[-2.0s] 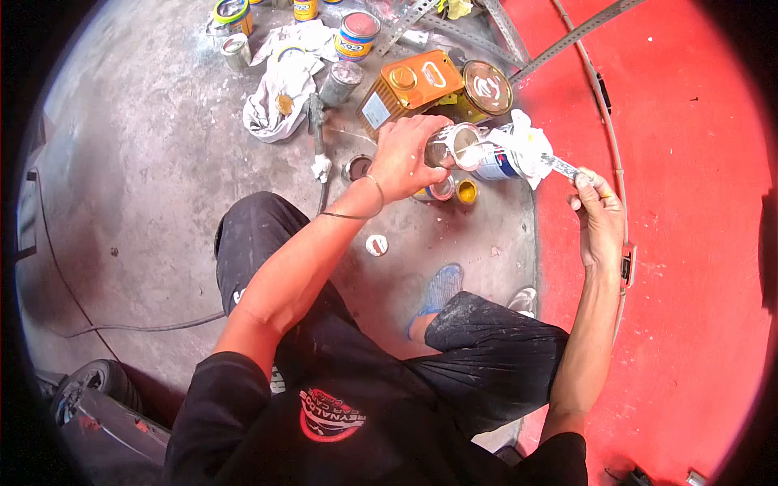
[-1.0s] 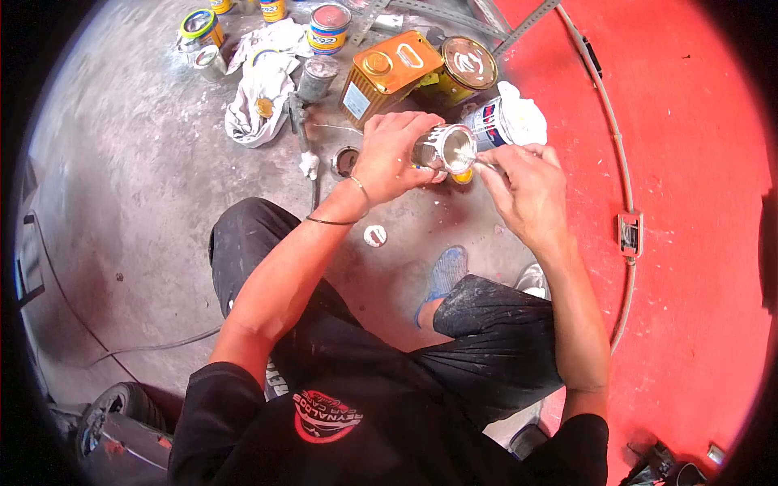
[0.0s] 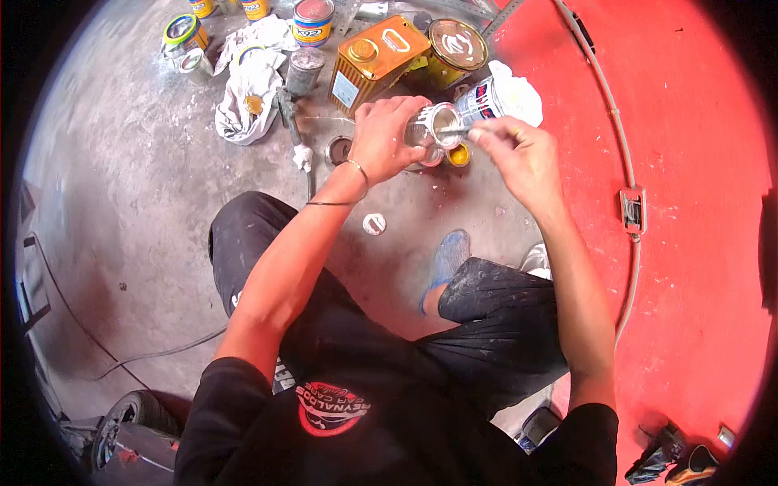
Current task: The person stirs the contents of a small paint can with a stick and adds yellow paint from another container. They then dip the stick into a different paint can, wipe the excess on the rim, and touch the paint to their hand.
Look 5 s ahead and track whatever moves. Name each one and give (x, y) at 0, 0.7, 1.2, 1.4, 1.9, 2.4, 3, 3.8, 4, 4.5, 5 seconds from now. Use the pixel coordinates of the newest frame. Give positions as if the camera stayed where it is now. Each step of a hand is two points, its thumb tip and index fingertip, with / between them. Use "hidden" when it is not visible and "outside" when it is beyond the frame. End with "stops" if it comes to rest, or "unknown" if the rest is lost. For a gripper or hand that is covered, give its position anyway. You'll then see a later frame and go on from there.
flat metal stirring stick: (456, 131) (479, 149) (489, 147) (485, 150) (475, 145) (459, 172) (453, 160) (535, 160) (530, 154) (531, 162) (556, 154)
small bare metal paint can: (436, 128) (438, 132) (438, 133) (436, 133) (437, 121) (413, 108) (399, 120) stops
small paint can with yellow and blue label: (428, 158) (428, 158) (428, 158) (428, 158) (428, 158) (428, 158) (428, 158) (507, 127) (507, 124) (459, 123) (468, 123)
left hand: (424, 149)/(429, 106) (423, 154)/(427, 112) (429, 157)/(431, 115) (428, 157)/(427, 114) (430, 144)/(429, 101) (416, 130)/(404, 99) (396, 155)/(401, 165) (497, 111)/(505, 123) (496, 108)/(503, 120) (443, 108)/(460, 117) (451, 111)/(471, 119)
right hand: (479, 136)/(479, 130) (510, 162)/(509, 159) (523, 171)/(518, 169) (519, 173)/(515, 170) (504, 169)/(498, 167) (485, 191)/(480, 190) (472, 167)/(472, 168) (548, 172)/(548, 174) (540, 161)/(541, 165) (561, 194)/(559, 192) (595, 193)/(596, 187)

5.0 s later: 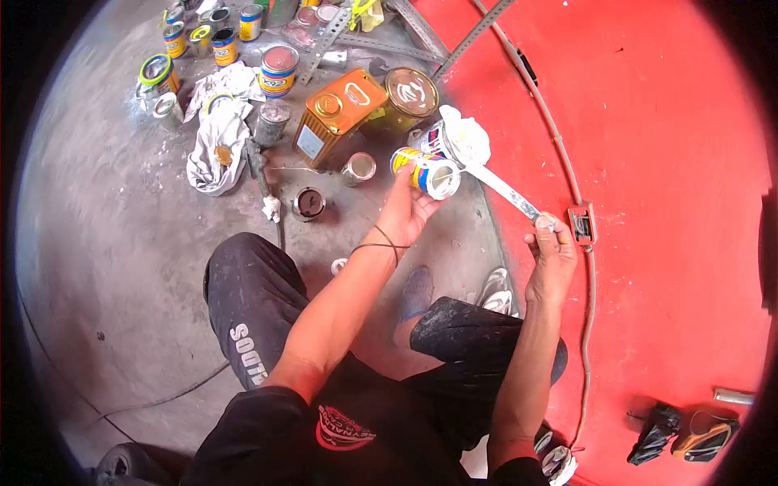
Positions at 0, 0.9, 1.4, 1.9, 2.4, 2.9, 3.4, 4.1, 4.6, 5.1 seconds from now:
flat metal stirring stick: (504, 191) (460, 187) (468, 188) (445, 196) (398, 200) (406, 195) (405, 190) (396, 187) (390, 193) (390, 193)
small paint can with yellow and blue label: (425, 171) (414, 176) (399, 182) (396, 202) (385, 205) (379, 200) stops
left hand: (410, 161)/(427, 165) (401, 168)/(416, 169) (387, 174)/(403, 175) (385, 193)/(401, 195) (368, 199)/(389, 201) (358, 211)/(373, 217) (323, 247)/(302, 227) (318, 193)/(306, 157) (368, 286)/(373, 253) (357, 298)/(355, 275)
right hand: (540, 219)/(542, 214) (475, 193)/(483, 185) (505, 200)/(503, 198) (478, 194)/(479, 185) (414, 196)/(412, 190) (433, 186)/(431, 185) (430, 184)/(428, 181) (406, 189)/(405, 181) (428, 183)/(427, 163) (422, 206)/(404, 183)

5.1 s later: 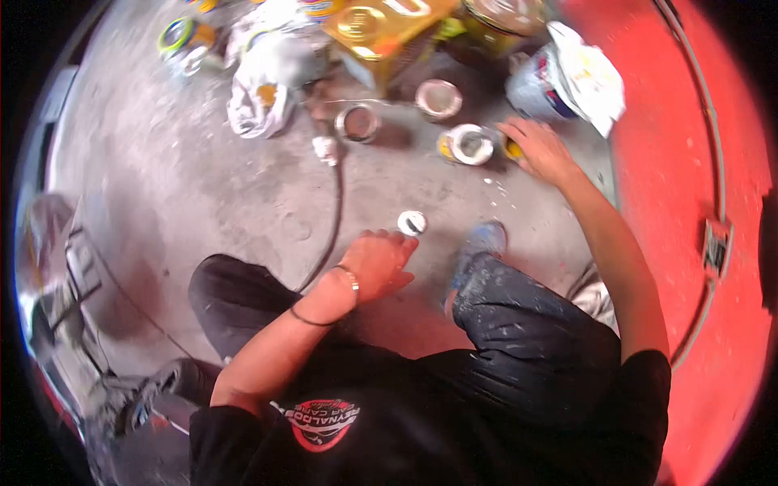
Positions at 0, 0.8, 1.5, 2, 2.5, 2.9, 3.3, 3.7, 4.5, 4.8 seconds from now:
small can of yellow paint: (513, 147) (546, 138) (524, 133) (509, 150) (504, 148) (501, 148) stops
left hand: (407, 277)/(412, 245) (416, 280)/(416, 274) (409, 285)/(403, 263) (406, 286)/(399, 264) (402, 286)/(396, 264) stops
right hand: (525, 160)/(501, 126) (543, 148)/(549, 115) (523, 152)/(524, 101) (515, 169)/(510, 121) (511, 168)/(502, 120) (509, 168)/(498, 119) (509, 169)/(495, 121) (510, 169)/(493, 121) stops

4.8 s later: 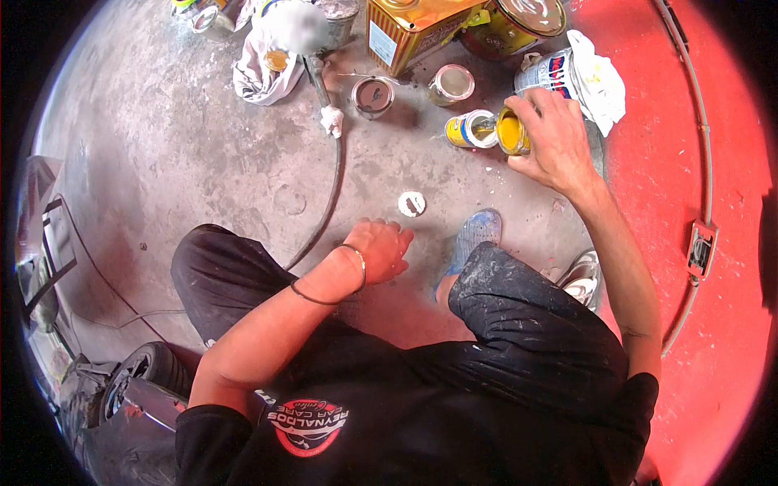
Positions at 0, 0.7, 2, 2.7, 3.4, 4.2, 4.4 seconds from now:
round can lid with black paint: (374, 95) (374, 95) (378, 93) (380, 89) (360, 84) (429, 127) (422, 131)
left hand: (401, 268)/(395, 244) (359, 296)/(355, 290) (379, 110)/(378, 101) (391, 95)/(373, 97) (362, 82)/(361, 84) (401, 134)/(410, 133) (393, 134)/(401, 134)
right hand: (520, 152)/(513, 102) (518, 152)/(532, 119) (498, 135)/(501, 137) (497, 125)/(503, 127) (498, 132)/(507, 132) (503, 131)/(507, 132) (504, 126)/(506, 124)

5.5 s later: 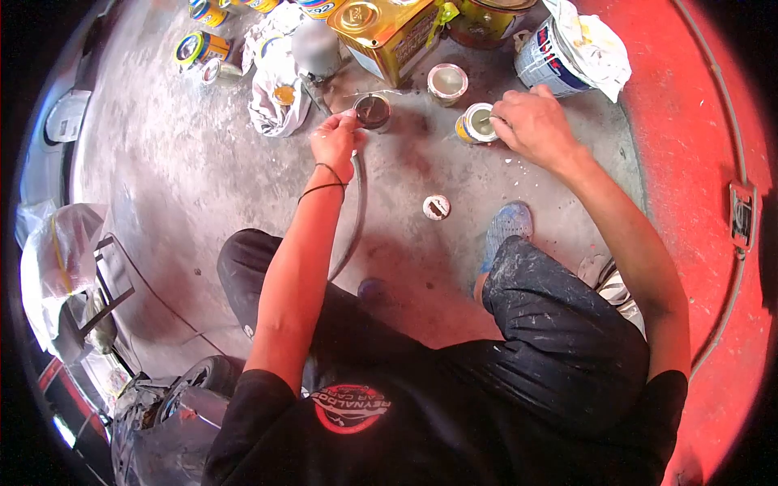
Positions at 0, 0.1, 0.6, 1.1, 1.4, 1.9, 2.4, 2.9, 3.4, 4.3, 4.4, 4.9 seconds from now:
flat metal stirring stick: (489, 119) (489, 119) (490, 116) (498, 115) (514, 120) (519, 116) (518, 120) (504, 120) (491, 121) (487, 116) stops
left hand: (352, 109)/(356, 115) (350, 106)/(354, 113) (362, 119)/(344, 98) (396, 130)/(374, 103) (384, 118)/(423, 109) (504, 176)/(480, 118) (504, 191)/(486, 134) (405, 210)/(402, 179) (419, 223)/(416, 199) (416, 234)/(417, 200) stops
right hand: (497, 123)/(503, 120) (498, 123)/(504, 119) (502, 119)/(509, 115) (507, 115)/(516, 113) (542, 117)/(545, 121) (550, 107)/(547, 124) (556, 110)/(550, 122) (485, 138)/(487, 130) (495, 111)/(505, 109) (481, 117)/(493, 117) (483, 121)/(496, 118) (483, 113)/(496, 108)

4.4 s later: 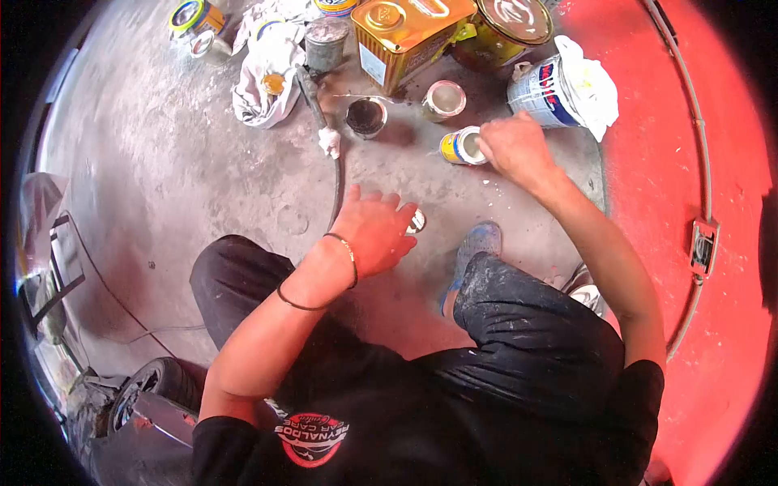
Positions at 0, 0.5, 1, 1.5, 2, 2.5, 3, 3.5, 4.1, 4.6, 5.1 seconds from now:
flat metal stirring stick: (482, 139) (481, 136) (483, 137) (502, 154) (498, 169) (498, 166) (503, 170) (508, 165) (493, 158) (495, 165) (500, 165)
left hand: (406, 242)/(408, 208) (402, 243)/(403, 210) (404, 244)/(405, 212) (430, 240)/(439, 197) (478, 223)/(487, 160) (465, 210)/(485, 152) (451, 202)/(475, 145) (455, 194)/(462, 138) (451, 200)/(454, 139) (456, 201)/(470, 143) (459, 202)/(494, 151)
right hand: (480, 144)/(491, 143) (481, 137)/(493, 133) (483, 140)/(493, 136) (535, 161)/(531, 165) (521, 187)/(510, 191) (518, 178)/(508, 193) (529, 189)/(519, 202) (533, 188)/(529, 193) (513, 177)/(513, 176) (509, 183)/(505, 189) (517, 182)/(504, 188)

